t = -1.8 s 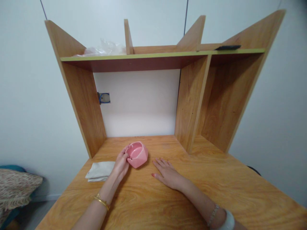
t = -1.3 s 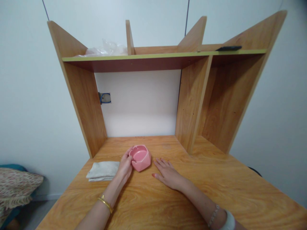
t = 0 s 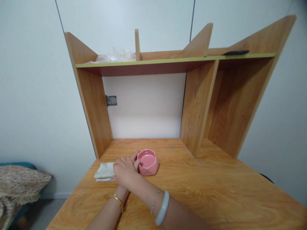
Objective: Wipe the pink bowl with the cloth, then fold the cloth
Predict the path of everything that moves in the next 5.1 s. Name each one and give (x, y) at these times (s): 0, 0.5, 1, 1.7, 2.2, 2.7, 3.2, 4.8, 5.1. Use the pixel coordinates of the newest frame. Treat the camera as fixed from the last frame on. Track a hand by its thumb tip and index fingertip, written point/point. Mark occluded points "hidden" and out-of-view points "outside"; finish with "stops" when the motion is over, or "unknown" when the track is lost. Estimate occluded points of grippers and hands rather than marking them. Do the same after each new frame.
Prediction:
pink faceted bowl: (148, 162) (149, 161) (148, 162) (148, 162) (148, 162) (148, 162) (148, 162) (152, 161) (155, 154)
light grey cloth: (106, 171) (111, 157) (169, 146) (170, 159) (170, 160) (172, 159) (194, 154) (183, 171) (179, 170)
left hand: (139, 160)/(138, 154) (141, 158)/(140, 152) (142, 159)/(141, 151) (141, 161)/(140, 151) (142, 162)/(142, 152) (142, 161)/(144, 153) (142, 158)/(143, 153) (151, 162)/(144, 147) (160, 168)/(148, 151)
right hand: (111, 172)/(111, 170) (123, 151)/(122, 148) (178, 143)/(177, 141) (171, 159)/(176, 158) (173, 158)/(175, 158) (177, 154)/(179, 158) (195, 131)/(193, 132) (163, 160)/(165, 148) (162, 157)/(166, 147)

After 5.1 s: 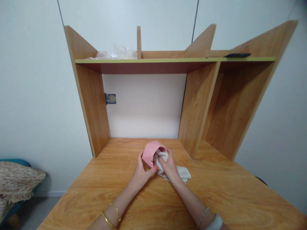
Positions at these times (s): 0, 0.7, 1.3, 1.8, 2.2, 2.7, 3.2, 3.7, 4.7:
pink faceted bowl: (153, 154) (153, 159) (149, 156) (152, 153) (152, 162) (150, 157) (152, 155) (152, 164) (152, 154)
light grey cloth: (177, 171) (178, 174) (177, 172) (167, 176) (182, 176) (179, 175) (167, 176) (187, 175) (169, 174)
left hand: (157, 168)/(146, 151) (155, 170)/(145, 151) (151, 163)/(137, 147) (155, 167)/(147, 154) (153, 172)/(145, 151) (148, 161)/(137, 145) (155, 166)/(148, 153) (150, 170)/(143, 149) (156, 166)/(149, 156)
right hand: (160, 158)/(164, 148) (158, 158)/(168, 144) (159, 156)/(165, 145) (156, 157)/(165, 146) (160, 157)/(168, 143) (160, 157)/(164, 144) stops

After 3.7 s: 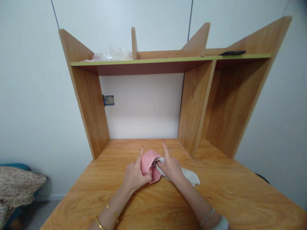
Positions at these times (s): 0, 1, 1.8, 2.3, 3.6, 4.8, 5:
pink faceted bowl: (151, 165) (150, 155) (150, 160) (150, 163) (149, 156) (149, 157) (152, 153)
light grey cloth: (186, 175) (169, 174) (181, 174) (183, 174) (167, 177) (166, 171) (166, 168)
left hand: (149, 171)/(142, 150) (155, 167)/(148, 157) (152, 169)/(143, 155) (154, 172)/(146, 158) (154, 168)/(145, 152) (148, 161)/(138, 147) (156, 169)/(144, 150)
right hand: (158, 161)/(162, 145) (159, 159)/(163, 146) (157, 157)/(168, 145) (159, 158)/(168, 145) (157, 158)/(163, 146) (160, 155)/(165, 143) (161, 153)/(166, 143)

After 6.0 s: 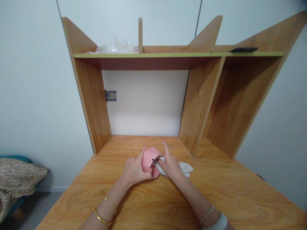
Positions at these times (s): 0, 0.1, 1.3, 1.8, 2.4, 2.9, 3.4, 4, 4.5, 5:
pink faceted bowl: (152, 161) (151, 160) (153, 159) (149, 155) (151, 152) (150, 161) (155, 148) (152, 156) (147, 155) (139, 148)
light grey cloth: (182, 168) (183, 168) (186, 168) (180, 168) (165, 171) (182, 168) (166, 169) (183, 170) (165, 162) (171, 166)
left hand: (151, 169)/(145, 147) (152, 170)/(146, 146) (152, 168)/(145, 148) (145, 154)/(139, 143) (152, 162)/(145, 148) (149, 166)/(145, 149) (154, 163)/(145, 147) (150, 168)/(147, 153) (144, 157)/(143, 154) (136, 150)/(135, 152)
right hand: (159, 158)/(163, 141) (159, 159)/(163, 142) (162, 155)/(166, 140) (161, 157)/(160, 147) (158, 156)/(164, 145) (159, 156)/(163, 140) (163, 152)/(168, 141) (162, 153)/(170, 139) (161, 150)/(166, 142) (168, 152)/(174, 145)

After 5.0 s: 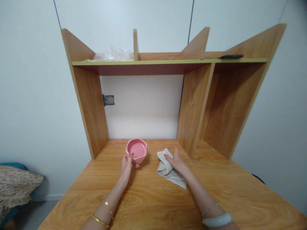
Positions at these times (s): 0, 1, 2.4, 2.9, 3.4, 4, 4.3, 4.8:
pink faceted bowl: (137, 151) (146, 154) (182, 156) stops
light grey cloth: (169, 169) (147, 182) (147, 182) (147, 182) (146, 181) (148, 177) (152, 173) (151, 173)
left hand: (134, 154)/(133, 156) (143, 159)/(140, 155) (142, 161)/(144, 158) (141, 161)/(143, 158) (139, 159)/(139, 159) (137, 158)/(136, 150) (128, 155)/(127, 147) (125, 162)/(124, 155)
right hand: (166, 156)/(172, 148) (152, 155)/(152, 149) (190, 154)/(186, 148) (190, 154)/(186, 148) (170, 157)/(169, 160) (162, 180)/(161, 179) (173, 172)/(170, 169) (171, 171)/(169, 166)

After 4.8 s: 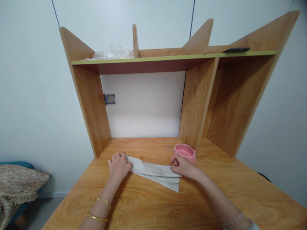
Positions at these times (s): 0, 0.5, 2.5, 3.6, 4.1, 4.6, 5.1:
light grey cloth: (153, 172) (154, 173) (156, 162) (155, 177) (158, 178) (161, 176) (159, 172)
left hand: (127, 161)/(126, 154) (140, 173)/(144, 169) (126, 151)/(124, 142) (131, 169)/(131, 174) (144, 173)/(150, 177) (146, 179)/(154, 181) (149, 182)/(158, 176)
right hand: (174, 169)/(172, 165) (169, 176)/(167, 172) unknown

